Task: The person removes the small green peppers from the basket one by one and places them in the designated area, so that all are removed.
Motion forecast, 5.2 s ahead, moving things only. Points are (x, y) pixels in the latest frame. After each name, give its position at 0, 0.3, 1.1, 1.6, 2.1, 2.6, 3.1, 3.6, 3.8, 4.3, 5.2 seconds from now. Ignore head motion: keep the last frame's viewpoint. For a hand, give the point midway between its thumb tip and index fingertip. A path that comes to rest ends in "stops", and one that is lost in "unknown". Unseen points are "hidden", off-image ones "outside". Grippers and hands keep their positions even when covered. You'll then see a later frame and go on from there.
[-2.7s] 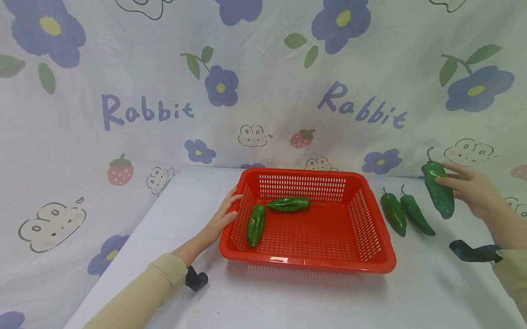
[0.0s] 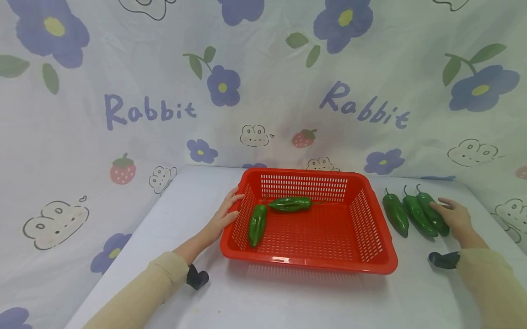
right hand: (434, 201) (436, 202) (439, 203) (445, 191) unknown

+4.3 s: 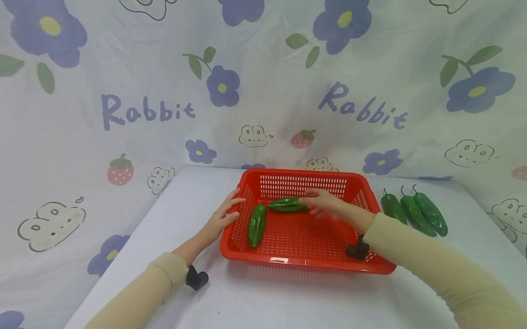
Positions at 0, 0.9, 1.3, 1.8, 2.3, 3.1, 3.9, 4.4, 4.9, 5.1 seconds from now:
green pepper: (289, 205) (288, 204) (287, 205) (284, 216) (281, 223) (289, 227) (290, 208) (297, 199) (308, 188) (317, 183)
right hand: (295, 197) (289, 201) (287, 203) (284, 210) (275, 211) (268, 214) (271, 192) (280, 182) (294, 169) (304, 163)

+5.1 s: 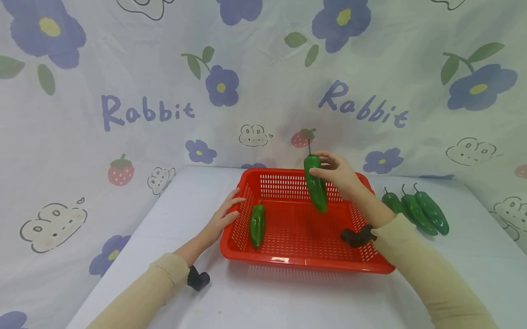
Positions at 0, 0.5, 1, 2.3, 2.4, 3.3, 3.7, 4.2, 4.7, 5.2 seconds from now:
green pepper: (316, 183) (353, 175) (391, 186) (445, 232) (443, 236) (429, 259) (427, 260) (427, 257) stops
right hand: (304, 163) (345, 153) (383, 162) (435, 204) (433, 208) (419, 236) (417, 239) (415, 239) (418, 237) (421, 235)

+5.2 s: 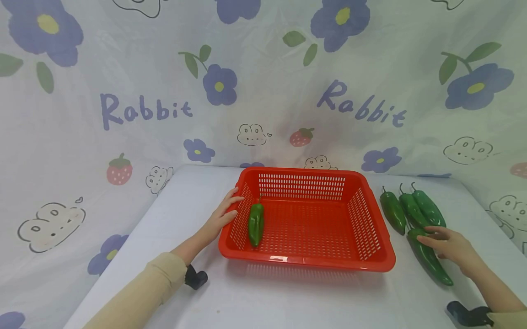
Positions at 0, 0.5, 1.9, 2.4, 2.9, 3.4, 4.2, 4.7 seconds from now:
right hand: (419, 234) (427, 227) (394, 180) (362, 169) (332, 166) (306, 166) (278, 177) (262, 194)

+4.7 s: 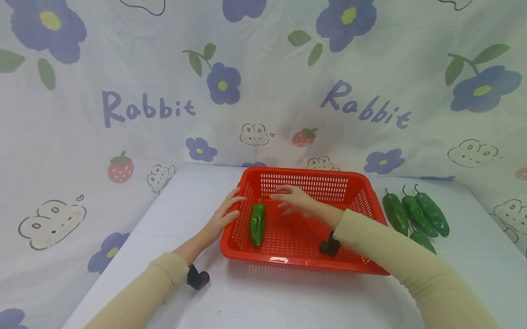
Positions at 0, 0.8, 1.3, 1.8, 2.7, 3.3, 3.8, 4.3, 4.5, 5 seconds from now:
green pepper: (258, 224) (258, 224) (258, 224) (256, 227) (253, 225) (267, 217) (277, 209) (290, 201) (294, 198) (311, 195)
right hand: (265, 194) (254, 210) (251, 213) (247, 213) (242, 213) (254, 202) (267, 192) (280, 182) (285, 179) (302, 176)

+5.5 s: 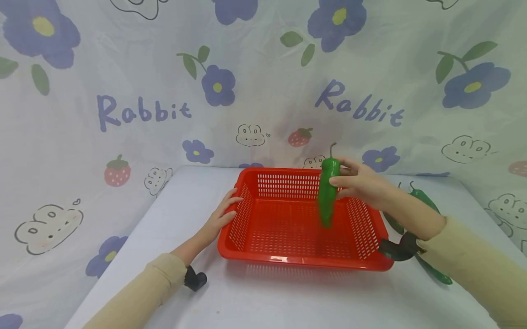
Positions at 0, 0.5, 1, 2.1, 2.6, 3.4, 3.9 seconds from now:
green pepper: (328, 191) (357, 194) (386, 197) (431, 206) (443, 216) (459, 231) (458, 241)
right hand: (321, 171) (353, 172) (382, 174) (428, 184) (440, 192) (454, 209) (450, 216)

